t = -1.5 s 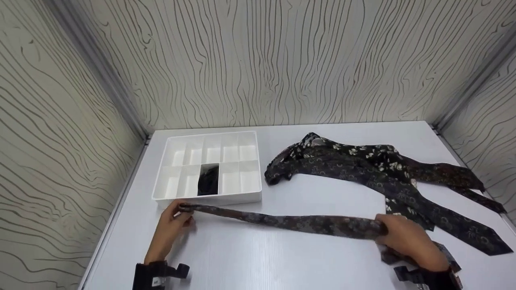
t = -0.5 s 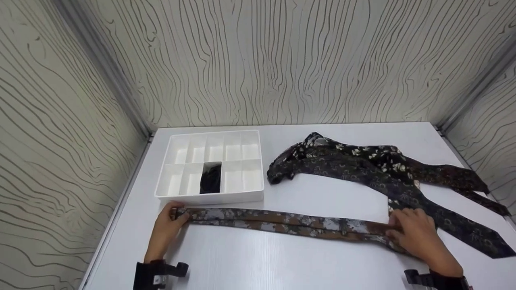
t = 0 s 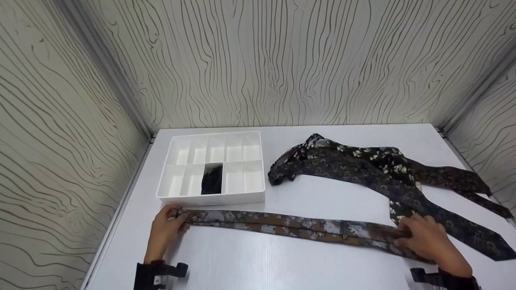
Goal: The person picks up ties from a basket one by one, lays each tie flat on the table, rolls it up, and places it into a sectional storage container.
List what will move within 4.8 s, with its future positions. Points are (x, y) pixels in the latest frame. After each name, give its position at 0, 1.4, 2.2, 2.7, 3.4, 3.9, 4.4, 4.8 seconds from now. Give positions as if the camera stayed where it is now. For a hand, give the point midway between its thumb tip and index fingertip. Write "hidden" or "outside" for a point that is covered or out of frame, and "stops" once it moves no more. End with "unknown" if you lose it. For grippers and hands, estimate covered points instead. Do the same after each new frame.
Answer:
brown and grey floral tie: (306, 227) (301, 217) (285, 218) (280, 219) (325, 219) stops
left hand: (190, 217) (206, 214) (207, 215) (206, 212) (211, 215) (217, 216) (227, 227) (223, 233)
right hand: (402, 237) (314, 224) (297, 226) (294, 231) (281, 229) (282, 230) (268, 238) (254, 235)

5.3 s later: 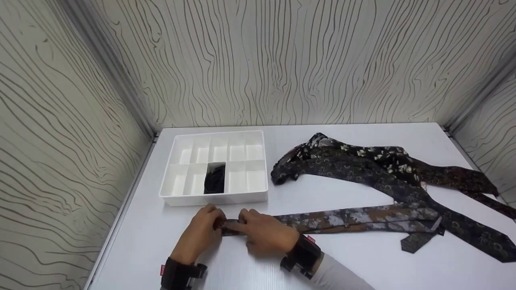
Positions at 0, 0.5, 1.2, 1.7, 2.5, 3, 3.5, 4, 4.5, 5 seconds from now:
brown and grey floral tie: (332, 221) (335, 221) (336, 220) (337, 221) (339, 221) (341, 223) stops
left hand: (228, 231) (241, 234) (241, 237) (246, 235) (260, 234) (262, 237) (266, 238) (269, 237) (270, 240) (273, 236)
right hand: (244, 240) (243, 235) (243, 235) (248, 235) (260, 235) (264, 237) (267, 237) (272, 237) (278, 233) (274, 236)

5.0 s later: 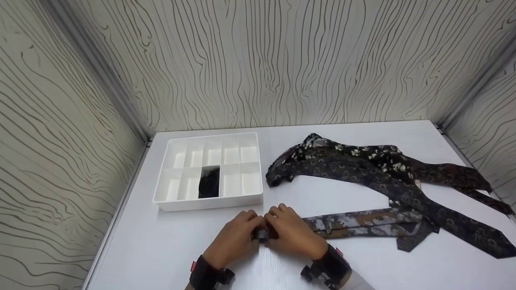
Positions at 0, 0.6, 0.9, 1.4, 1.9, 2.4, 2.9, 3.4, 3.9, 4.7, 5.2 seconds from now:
brown and grey floral tie: (339, 226) (337, 226) (335, 226) (333, 226) (331, 227) (329, 229) (326, 229) (326, 230) (278, 239) stops
left hand: (269, 239) (270, 239) (272, 240) (274, 240) (277, 241) (279, 244) (278, 243) (283, 245) (284, 245) stops
right hand: (270, 239) (271, 239) (273, 241) (272, 242) (276, 243) (276, 243) (279, 242) (281, 243) (282, 244) (284, 245) (287, 244)

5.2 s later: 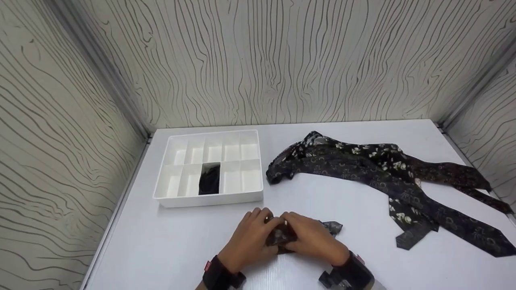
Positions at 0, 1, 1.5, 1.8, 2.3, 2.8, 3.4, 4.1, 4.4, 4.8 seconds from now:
left hand: (287, 242) (288, 243) (290, 246) (289, 244) (291, 247) (289, 244) (293, 244) (296, 243) (287, 228) (289, 223)
right hand: (287, 241) (287, 242) (288, 240) (290, 242) (292, 237) (297, 237) (296, 241) (294, 240) (298, 238) (293, 233)

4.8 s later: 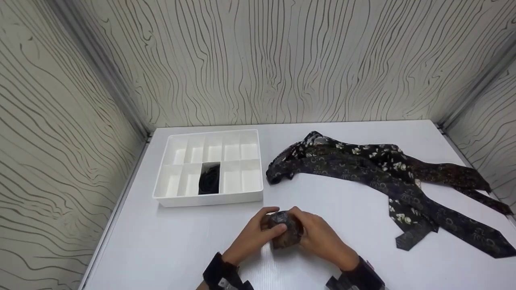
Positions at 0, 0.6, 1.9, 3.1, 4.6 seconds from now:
brown and grey floral tie: (284, 229) (277, 218) (228, 167) (231, 171) (232, 174)
left hand: (289, 223) (285, 221) (237, 174) (239, 177) (241, 183)
right hand: (293, 234) (287, 223) (266, 187) (265, 187) (270, 182)

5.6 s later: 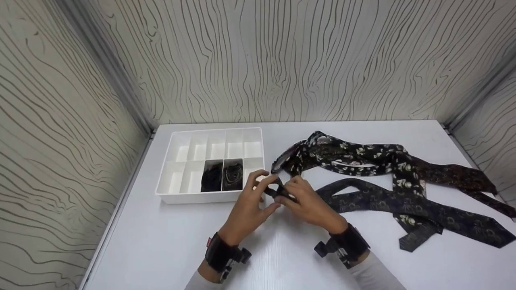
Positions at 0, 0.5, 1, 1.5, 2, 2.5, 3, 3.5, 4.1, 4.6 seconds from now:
dark navy ring-patterned tie: (383, 199) (362, 215) (328, 222) (312, 225) (308, 230) (307, 226) (306, 221) (306, 220) (310, 219) (311, 220)
left hand: (286, 200) (250, 211) (212, 208) (186, 208) (185, 219) (180, 220) (183, 223) (182, 222) (196, 219) (209, 218)
right hand: (283, 202) (321, 227) (381, 232) (401, 237) (408, 242) (417, 227) (422, 209) (338, 217) (326, 229) (325, 230)

